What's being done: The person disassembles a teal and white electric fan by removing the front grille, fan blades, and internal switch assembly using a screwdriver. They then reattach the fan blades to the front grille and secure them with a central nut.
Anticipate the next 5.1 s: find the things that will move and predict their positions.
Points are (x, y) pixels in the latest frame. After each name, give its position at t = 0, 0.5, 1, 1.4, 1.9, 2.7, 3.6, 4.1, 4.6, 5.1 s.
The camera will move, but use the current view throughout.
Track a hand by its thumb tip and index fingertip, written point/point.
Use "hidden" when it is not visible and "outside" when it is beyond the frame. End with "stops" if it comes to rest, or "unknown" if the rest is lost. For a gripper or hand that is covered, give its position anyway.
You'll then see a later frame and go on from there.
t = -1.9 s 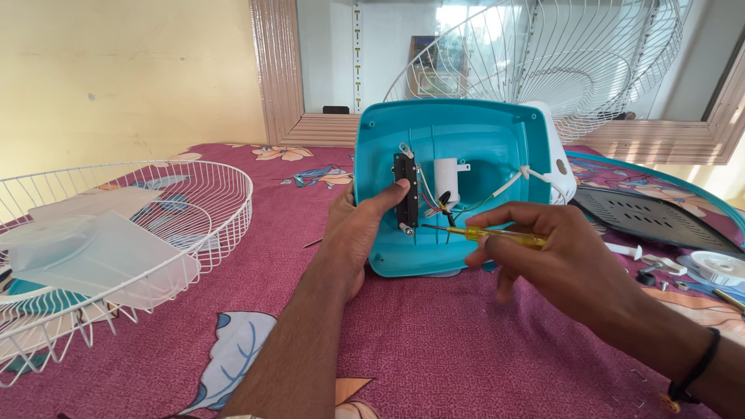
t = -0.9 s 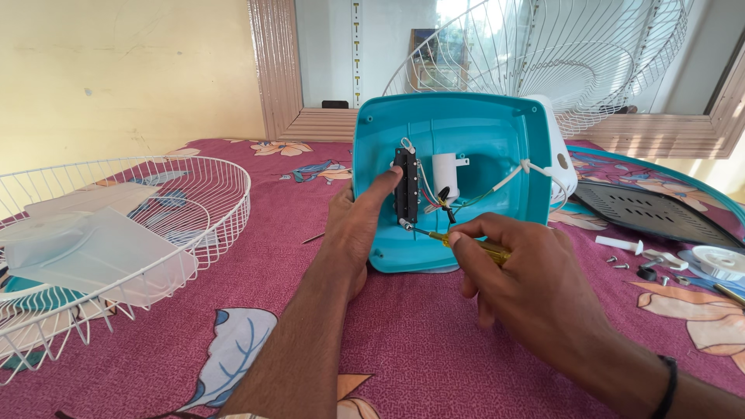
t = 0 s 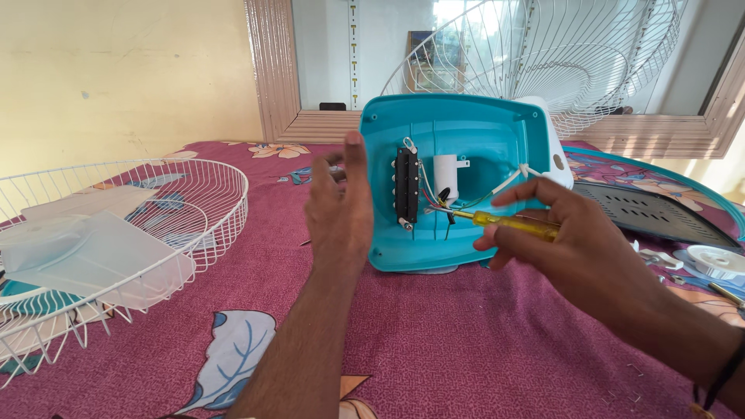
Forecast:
yellow-handled screwdriver: (497, 221) (488, 232) (480, 238) (465, 243) (465, 245) (482, 226) (481, 242) (479, 241) (475, 235) (471, 236)
left hand: (355, 137)/(345, 157) (406, 158)/(391, 133) (414, 182)/(398, 168) (412, 186)/(400, 185) (405, 162)/(329, 132) (416, 188)/(377, 189) (404, 176)/(328, 135) (408, 178)/(365, 173) stops
right hand: (498, 233)/(501, 217) (486, 228)/(490, 247) (477, 232)/(481, 251) (456, 252)/(473, 240) (452, 256)/(471, 240) (484, 240)/(469, 222) (482, 220)/(483, 266) (475, 218)/(475, 264) (459, 237)/(479, 240) (487, 260)/(478, 255)

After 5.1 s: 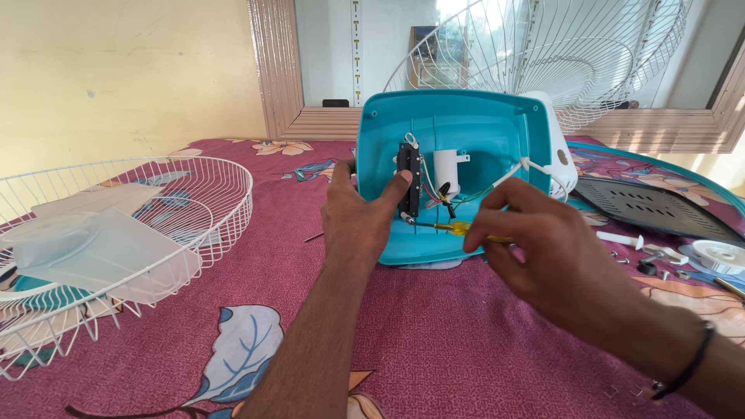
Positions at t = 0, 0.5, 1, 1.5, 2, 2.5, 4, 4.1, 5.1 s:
yellow-handled screwdriver: (468, 230) (502, 205) (488, 219) (479, 217) (479, 216) (476, 219) (497, 196) (503, 194) (491, 217)
left hand: (408, 177)/(361, 170) (374, 150)/(347, 161) (379, 153)/(352, 161) (405, 165)/(372, 172) (406, 168)/(373, 177) (406, 170)/(373, 177) (406, 173)/(368, 177) (405, 171)/(355, 168) (407, 176)/(373, 173)
right hand: (484, 254)/(475, 249) (520, 196)/(507, 212) (500, 209)/(496, 221) (494, 217)/(487, 213) (490, 213)/(490, 213) (483, 222)/(488, 206) (522, 191)/(502, 202) (536, 183)/(516, 217) (503, 215)/(494, 218)

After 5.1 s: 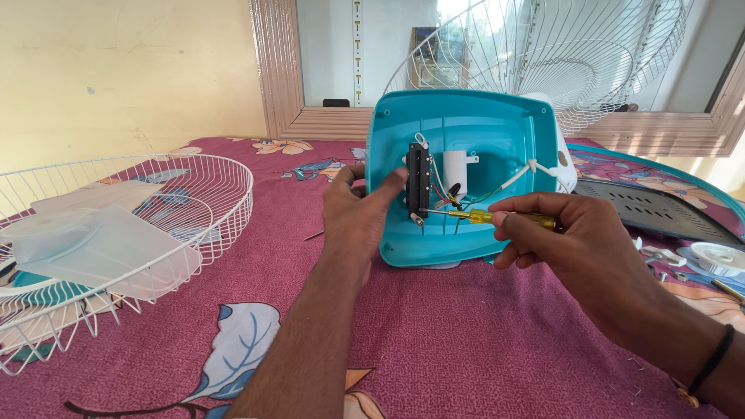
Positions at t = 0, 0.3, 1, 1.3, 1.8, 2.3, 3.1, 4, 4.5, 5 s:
yellow-handled screwdriver: (490, 218) (490, 223) (483, 227) (483, 228) (467, 232) (489, 221) (481, 230) (475, 236) (473, 235) (520, 209)
left hand: (406, 175)/(372, 172) (394, 176)/(374, 178) (394, 166)/(378, 179) (401, 172)/(380, 177) (398, 175)/(369, 175) (395, 172)/(369, 176) (396, 168)/(372, 175) (361, 140)/(370, 200) (357, 142)/(379, 192) (355, 140)/(362, 168)
right hand: (502, 216)/(493, 219) (496, 213)/(492, 226) (491, 214)/(480, 227) (486, 214)/(478, 231) (472, 249)/(463, 233) (495, 222)/(483, 204) (481, 216)/(470, 222) (470, 233)/(474, 229) (482, 253)/(480, 236) (512, 221)/(520, 211)

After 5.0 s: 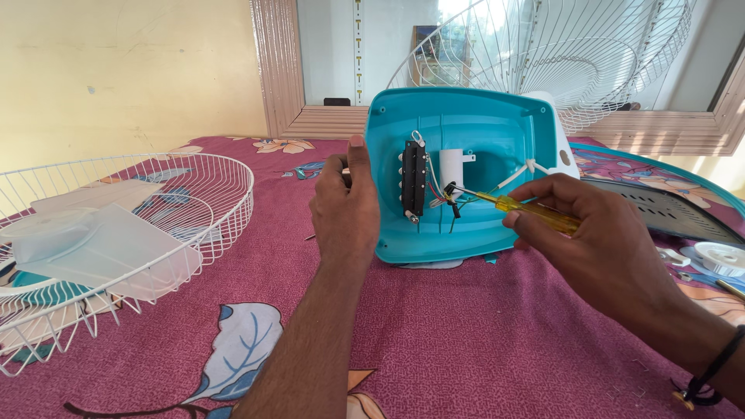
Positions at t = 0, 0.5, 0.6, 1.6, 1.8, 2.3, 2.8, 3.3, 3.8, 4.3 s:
yellow-handled screwdriver: (520, 208) (485, 234) (484, 234) (469, 228) (470, 229) (522, 205) (566, 230) (570, 258) (552, 260) (552, 260)
left hand: (356, 139)/(363, 167) (352, 145)/(371, 187) (351, 146)/(370, 188) (349, 146)/(371, 184) (349, 147)/(370, 186) (347, 144)/(363, 179) (350, 144)/(326, 124) (365, 154)/(324, 125) (409, 178)/(401, 133) (370, 153)/(307, 106)
right hand: (513, 220)/(521, 210) (487, 224)/(488, 254) (485, 224)/(479, 251) (468, 242)/(471, 235) (481, 248)/(473, 243) (535, 218)/(523, 216) (583, 233)/(564, 225) (569, 267)/(554, 260) (554, 233)/(552, 230) (492, 257)/(484, 252)

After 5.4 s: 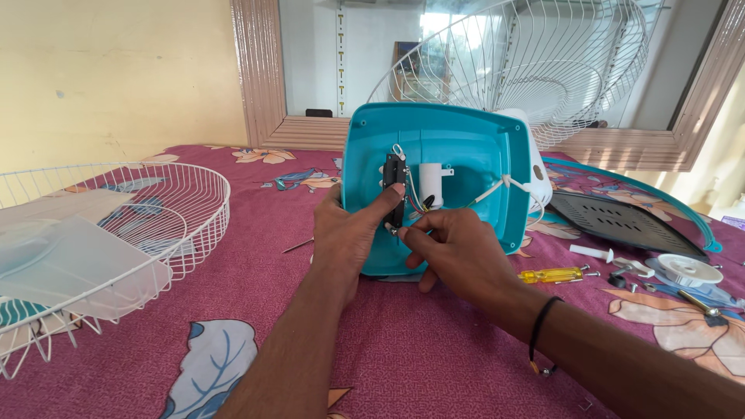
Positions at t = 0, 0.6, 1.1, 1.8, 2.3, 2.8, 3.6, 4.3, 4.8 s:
small metal screw: (397, 232) (393, 227) (394, 231) (392, 228) (393, 229) (394, 232) (394, 229) (400, 232) (427, 223)
left hand: (401, 188)/(383, 190) (402, 191)/(390, 195) (403, 194)/(391, 199) (405, 193)/(392, 200) (403, 194)/(389, 200) (405, 194)/(392, 199) (407, 194)/(395, 203) (411, 194)/(391, 198) (389, 176)/(350, 178)
right hand: (402, 232)/(406, 248) (397, 223)/(397, 262) (393, 239)/(400, 261) (393, 237)/(402, 255) (401, 232)/(400, 251) (401, 241)/(405, 247) (396, 232)/(405, 261) (406, 236)/(418, 238) (426, 232)/(429, 246)

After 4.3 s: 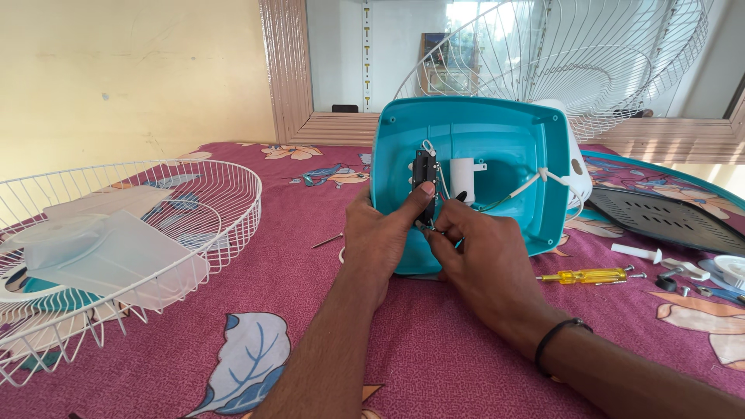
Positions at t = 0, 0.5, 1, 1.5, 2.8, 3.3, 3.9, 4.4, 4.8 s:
small metal screw: (424, 228) (451, 219) (574, 196) (560, 212) (532, 217) (548, 224) (654, 217) (648, 282) (639, 286)
left hand: (434, 189)/(413, 194) (411, 171)/(371, 173) (455, 166)/(432, 122) (565, 220)/(558, 220) (526, 213)/(517, 221) (499, 213)/(509, 201) (477, 200)/(477, 183) (477, 203)/(472, 186) (470, 200)/(463, 177)
right hand: (429, 233)/(441, 235) (449, 229)/(453, 243) (572, 206)/(570, 216) (566, 219)/(557, 225) (536, 228)/(526, 222) (555, 234)/(546, 228) (664, 226)/(659, 224) (654, 287)/(657, 284) (650, 288)/(648, 281)

